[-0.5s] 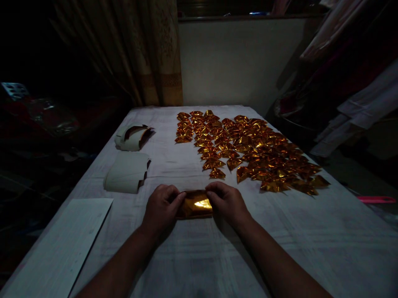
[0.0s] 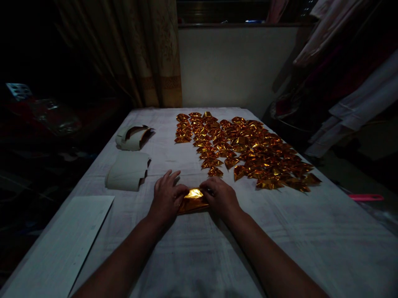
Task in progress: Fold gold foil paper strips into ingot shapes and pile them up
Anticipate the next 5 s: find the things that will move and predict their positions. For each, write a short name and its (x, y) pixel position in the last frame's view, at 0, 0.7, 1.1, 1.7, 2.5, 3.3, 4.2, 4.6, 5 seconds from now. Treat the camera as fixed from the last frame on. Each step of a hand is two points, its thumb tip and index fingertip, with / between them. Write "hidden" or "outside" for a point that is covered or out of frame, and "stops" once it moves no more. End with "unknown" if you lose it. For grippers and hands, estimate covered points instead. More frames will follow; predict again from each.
gold foil paper sheet: (194, 199) (192, 200) (192, 200) (192, 199) (192, 201) (192, 203) (192, 206) (187, 200) (177, 177)
left hand: (180, 193)/(185, 190) (183, 192)/(188, 191) (182, 192)/(188, 191) (181, 192)/(183, 187) (181, 192)/(184, 191) (181, 193)/(187, 191) (182, 198)/(182, 200) (177, 192)/(175, 193) (171, 172)/(172, 167)
right hand: (205, 191)/(200, 190) (198, 219)/(188, 213) (208, 231)/(201, 215) (197, 192)/(196, 186) (194, 194)/(196, 191) (193, 196)/(193, 191) (194, 199)/(192, 192) (186, 186)/(183, 179) (183, 171)/(178, 163)

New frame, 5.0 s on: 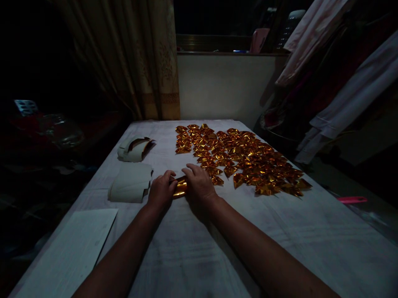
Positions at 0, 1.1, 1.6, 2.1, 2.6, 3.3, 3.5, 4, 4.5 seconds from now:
left hand: (174, 182)/(175, 177) (180, 213)/(179, 194) (179, 214)/(179, 195) (184, 192)/(187, 181) (171, 198)/(174, 184) (182, 198)/(183, 197) (181, 197)/(181, 198) (177, 193)/(174, 198) (174, 191)/(171, 198)
right hand: (187, 181)/(181, 173) (192, 213)/(193, 194) (183, 196)/(182, 182) (188, 195)/(187, 182) (188, 198)/(189, 184) (191, 198)/(188, 189) (190, 198)/(187, 189) (193, 192)/(190, 192) (195, 189)/(195, 194)

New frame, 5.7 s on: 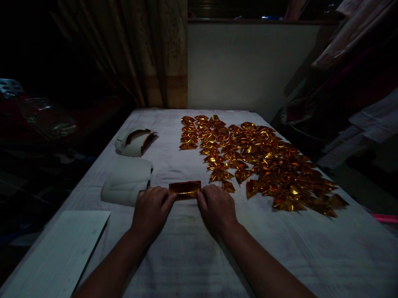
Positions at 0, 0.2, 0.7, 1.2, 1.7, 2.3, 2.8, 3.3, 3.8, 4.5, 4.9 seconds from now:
left hand: (174, 194)/(168, 202) (174, 194)/(168, 202) (174, 194)/(169, 201) (173, 193)/(169, 195) (187, 206)/(192, 199) (182, 214)/(183, 195) (181, 213)/(185, 195) (180, 214)/(184, 196) (186, 217)/(189, 198) (174, 218)/(178, 199) (171, 201)/(171, 191)
right hand: (200, 192)/(203, 197) (200, 192)/(203, 198) (201, 192)/(203, 196) (185, 211)/(179, 198) (194, 213)/(193, 195) (192, 212)/(193, 195) (191, 210)/(193, 196) (191, 218)/(194, 198) (193, 219)/(199, 198) (186, 217)/(186, 197) (197, 218)/(200, 197)

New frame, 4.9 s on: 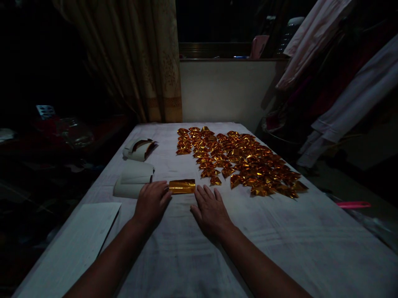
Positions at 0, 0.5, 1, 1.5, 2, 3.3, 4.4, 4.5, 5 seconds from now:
gold foil paper sheet: (182, 187) (182, 187) (183, 190) (182, 191) (185, 193) (185, 199) (192, 188) (190, 187) (189, 192)
left hand: (170, 193)/(170, 187) (171, 191)/(171, 188) (174, 188)/(171, 182) (175, 187)/(171, 180) (172, 188)/(171, 181) (174, 190)/(172, 175) (183, 196)/(184, 193) (178, 194)/(180, 191) (177, 200)/(183, 196)
right hand: (191, 206)/(194, 190) (195, 204)/(195, 190) (201, 197)/(203, 178) (202, 197)/(201, 178) (207, 194)/(202, 180) (201, 199)/(199, 181) (198, 198)/(197, 180) (202, 194)/(204, 175) (196, 200)/(190, 197)

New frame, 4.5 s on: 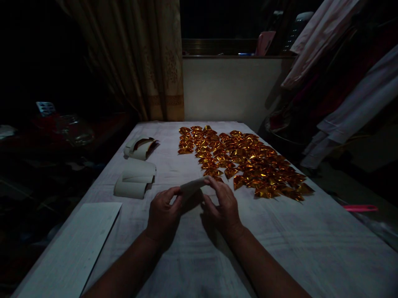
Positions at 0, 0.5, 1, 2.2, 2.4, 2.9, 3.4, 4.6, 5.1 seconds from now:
gold foil paper sheet: (193, 188) (192, 193) (189, 198) (189, 197) (188, 197) (188, 197) (188, 196) (181, 177) (180, 179)
left hand: (180, 195)/(183, 191) (179, 201)/(186, 197) (181, 214)/(182, 213) (193, 221)/(196, 207) (193, 222)/(195, 207) (192, 226)/(194, 206) (183, 225)/(186, 205) (173, 191)/(177, 189) (175, 197)/(179, 186)
right hand: (206, 195)/(208, 176) (199, 201)/(193, 198) (196, 210)/(195, 211) (197, 197)/(204, 201) (202, 192)/(205, 197) (195, 223)/(194, 202) (195, 215)/(197, 195) (182, 193)/(180, 182) (182, 197)/(186, 183)

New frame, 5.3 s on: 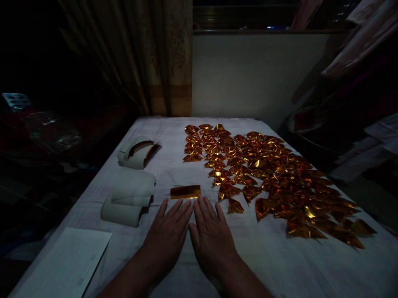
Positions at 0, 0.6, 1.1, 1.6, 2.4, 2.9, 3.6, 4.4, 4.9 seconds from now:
gold foil paper sheet: (185, 196) (185, 197) (185, 198) (188, 200) (192, 216) (192, 215) (191, 213) stops
left hand: (185, 225)/(194, 208) (176, 219)/(178, 211) (176, 210)/(174, 204) (176, 209)/(179, 209) (189, 227)/(196, 215) (193, 240)/(195, 214) (177, 219)/(180, 214) (192, 240)/(198, 221) (193, 241)/(199, 219)
right hand: (188, 224)/(191, 203) (189, 223)/(197, 202) (199, 216)/(201, 198) (203, 214)/(202, 197) (207, 205)/(205, 196) (216, 233)/(200, 217) (204, 216)/(200, 217) (204, 209)/(204, 215) (205, 211)/(205, 215)

